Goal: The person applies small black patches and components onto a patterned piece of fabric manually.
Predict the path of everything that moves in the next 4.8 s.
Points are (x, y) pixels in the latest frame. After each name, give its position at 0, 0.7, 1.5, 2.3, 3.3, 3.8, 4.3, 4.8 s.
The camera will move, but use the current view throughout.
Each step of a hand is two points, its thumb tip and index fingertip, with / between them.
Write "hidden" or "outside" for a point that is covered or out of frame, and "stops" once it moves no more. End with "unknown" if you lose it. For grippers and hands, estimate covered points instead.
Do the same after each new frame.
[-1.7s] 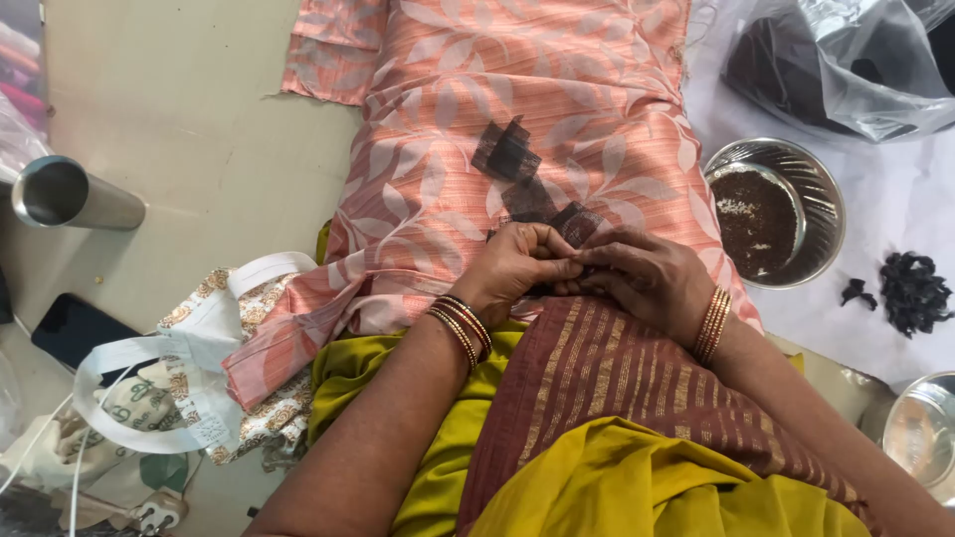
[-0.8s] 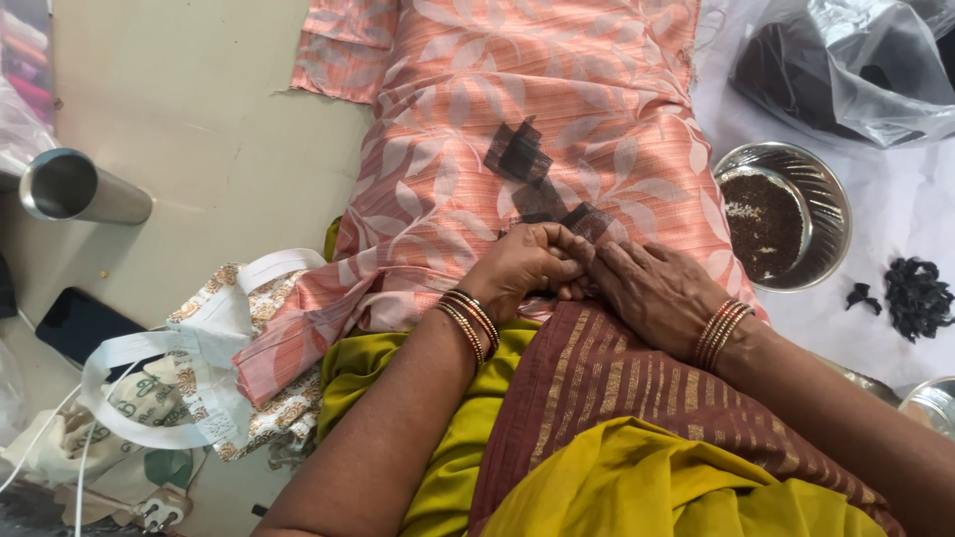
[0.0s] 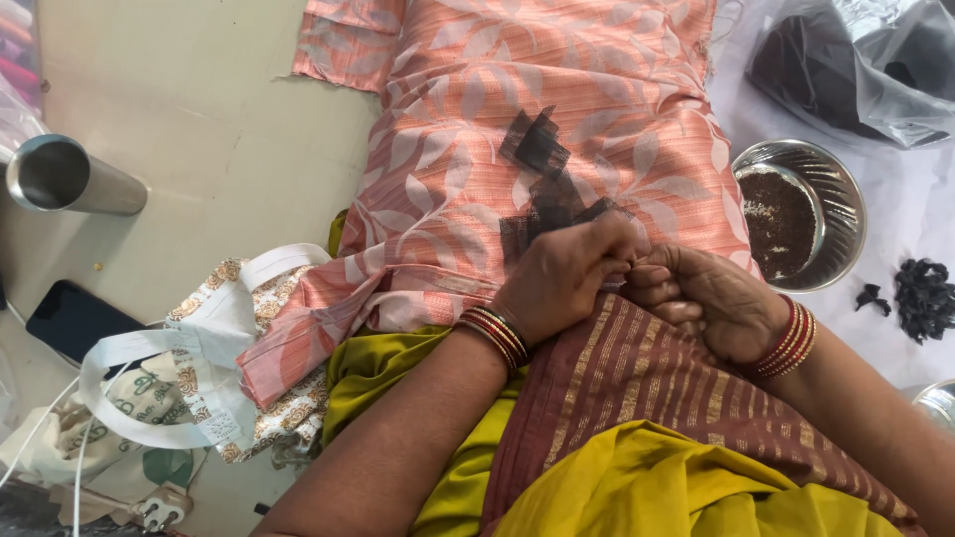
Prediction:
small black mesh patch: (631, 263) (580, 255) (623, 248) hidden (621, 262) (629, 254) (752, 273) (830, 285)
left hand: (619, 257)/(623, 242) (591, 252)/(576, 230) (612, 243)/(583, 215) (622, 284)/(655, 257) (607, 248)/(583, 223) (620, 251)/(625, 229) (660, 304)/(663, 299) (596, 224)/(620, 197)
right hand: (647, 264)/(664, 273) (630, 295)/(583, 246) (659, 248)/(652, 219) (646, 255)/(643, 282) (641, 280)/(640, 250) (641, 252)/(645, 277) (659, 253)/(653, 275) (793, 222)/(780, 261)

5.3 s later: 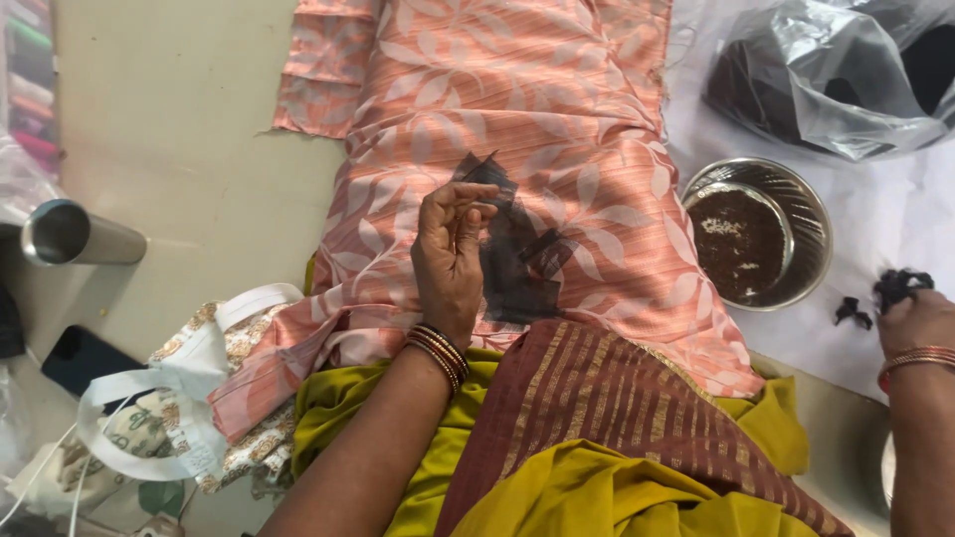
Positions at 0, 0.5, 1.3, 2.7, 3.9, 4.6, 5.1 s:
small black mesh patch: hidden hidden (548, 243) (498, 204) (495, 214) (563, 227) (578, 234)
black mesh square: hidden hidden (560, 250) (636, 202) (558, 223) (603, 220) (619, 206)
left hand: (475, 207)/(480, 194) (472, 191)/(483, 183) (507, 207)/(527, 204) (512, 205)/(506, 176) (498, 210)/(512, 194) (577, 251)/(570, 196) (560, 235)/(571, 225)
right hand: (907, 298)/(913, 306) (772, 245)/(754, 221) (584, 242)/(583, 232) (655, 204)/(654, 200) (569, 246)/(563, 229) (623, 236)/(608, 222) (651, 211)/(635, 209)

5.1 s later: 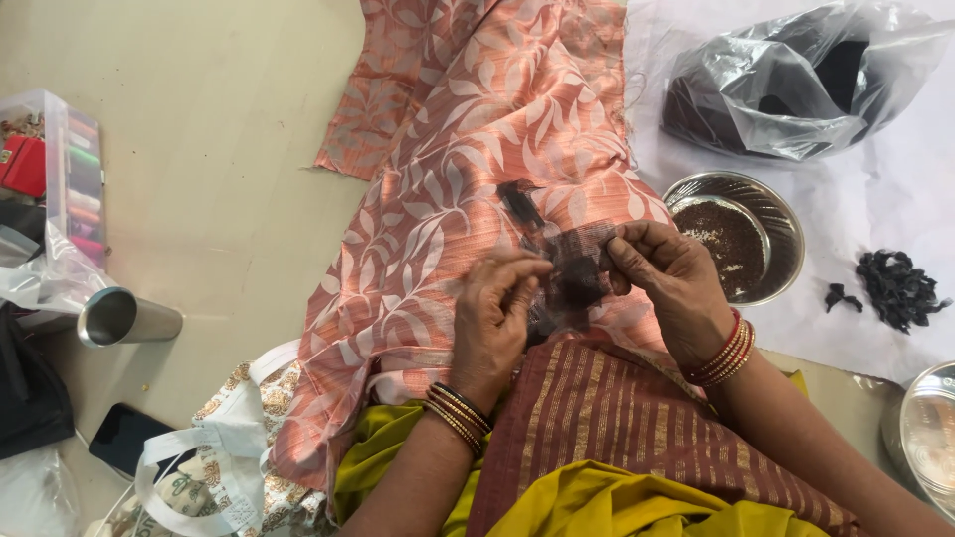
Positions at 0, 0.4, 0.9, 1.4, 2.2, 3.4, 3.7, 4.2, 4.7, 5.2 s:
small black mesh patch: (555, 276) (548, 286) (528, 290) (543, 291) (568, 320) (568, 329) (574, 330) (578, 330) stops
black mesh square: (585, 248) (573, 265) (588, 273) stops
left hand: (538, 279)/(547, 268) (557, 290)/(552, 282) (526, 277)/(524, 271) (541, 292)/(533, 280) (572, 319)/(586, 297) (567, 329)/(596, 304) (569, 327)/(598, 305) (567, 328)/(594, 303) (568, 327)/(595, 304) (569, 323)/(597, 297)
right hand: (620, 247)/(606, 246) (594, 274)/(581, 271) (696, 200)/(663, 192) (683, 281)/(675, 266) (694, 274)/(712, 233) (602, 314)/(581, 256) (588, 311)/(573, 260) (702, 264)/(710, 241) (713, 265)/(710, 249) (639, 301)/(633, 283)

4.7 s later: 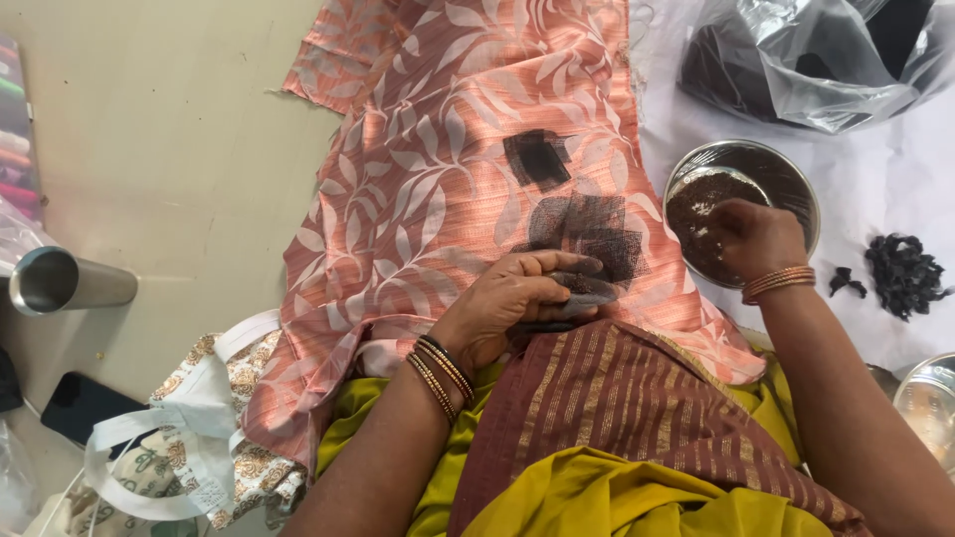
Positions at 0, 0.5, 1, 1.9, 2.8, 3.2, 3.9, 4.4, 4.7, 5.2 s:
small black mesh patch: (570, 295) (577, 293) (580, 289) (579, 285) (592, 283) (587, 285) stops
left hand: (563, 292)/(593, 269) (565, 288)/(595, 260) (570, 289)/(601, 263) (564, 288)/(593, 260) (571, 276)/(582, 272) (574, 277)/(581, 270) (566, 275)/(563, 270) (562, 277)/(570, 274) (568, 272)/(570, 274) (567, 276)/(579, 274)
right hand: (714, 230)/(713, 213) (643, 269)/(638, 249) (616, 272)/(607, 257) (612, 291)/(613, 284) (629, 297)/(603, 265) (620, 293)/(611, 284) (605, 305)/(600, 292) (607, 302)/(605, 292) stops

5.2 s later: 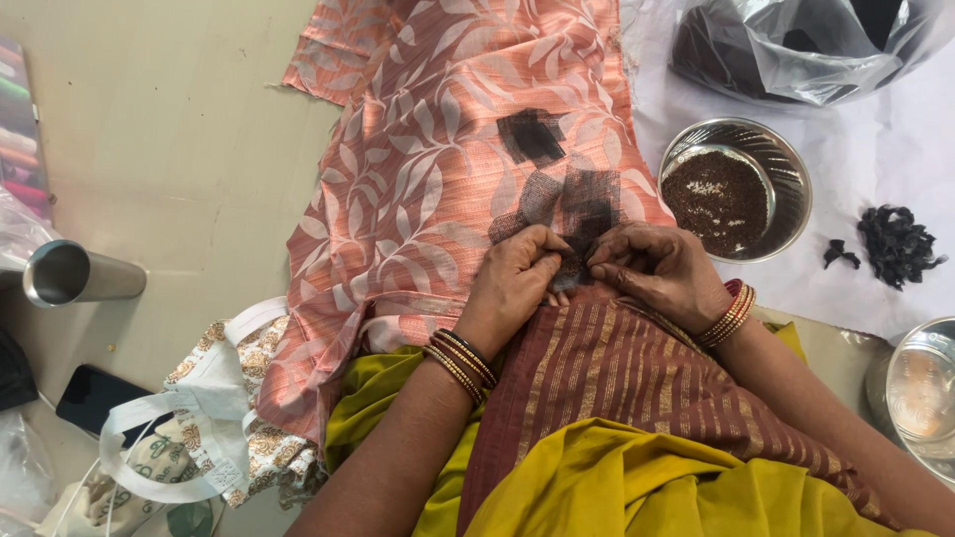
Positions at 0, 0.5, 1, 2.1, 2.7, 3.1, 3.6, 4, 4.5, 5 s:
left hand: (558, 256)/(569, 255) (557, 260)/(564, 254) (569, 263)/(563, 255) (572, 270)/(577, 252) (576, 270)/(575, 271) (575, 274)/(577, 263) (573, 265)/(575, 259) (580, 266)/(578, 255) (574, 262)/(576, 256) (581, 273)/(578, 272)
right hand: (599, 277)/(600, 268) (603, 276)/(606, 264) (597, 281)/(597, 257) (599, 277)/(596, 263) (598, 275)/(596, 262) (601, 269)/(600, 259) (599, 271)/(605, 230) (598, 266)/(614, 228) (595, 269)/(613, 218) (599, 280)/(583, 264)

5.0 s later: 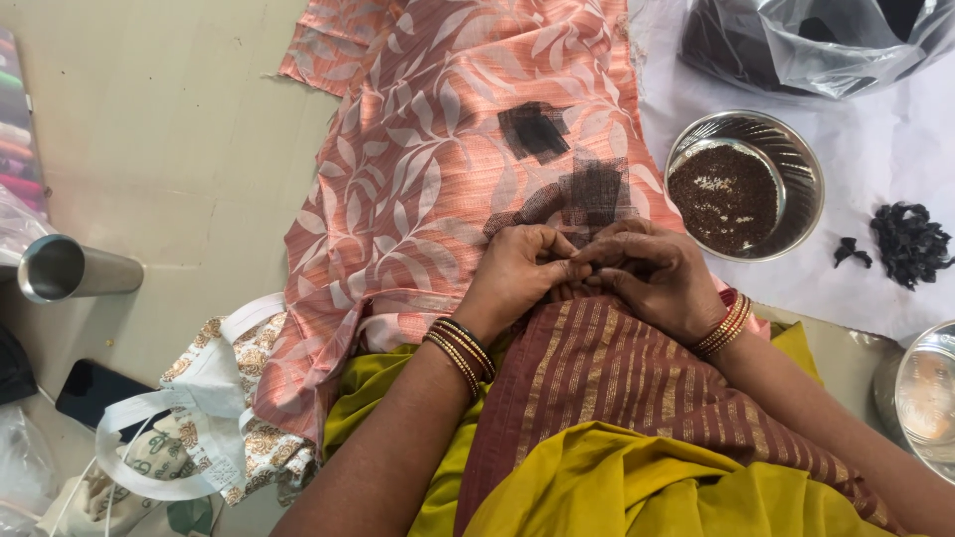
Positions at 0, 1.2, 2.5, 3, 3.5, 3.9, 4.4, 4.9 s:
small black mesh patch: (576, 264) (590, 262) (606, 276) (596, 265) (595, 259) (598, 262) (605, 259) (608, 266)
left hand: (582, 268)/(579, 267) (581, 265)/(585, 262) (600, 286)/(603, 278) (593, 266)/(595, 261) (593, 270)/(586, 257) (589, 265)/(584, 256) (590, 260)/(598, 248) (596, 267)/(600, 249)
right hand: (600, 276)/(585, 259) (598, 278)/(599, 263) (614, 277)/(621, 266) (616, 300)/(606, 256) (622, 310)/(599, 239) (614, 289)/(609, 238) (627, 270)/(616, 254) (622, 283)/(622, 257)

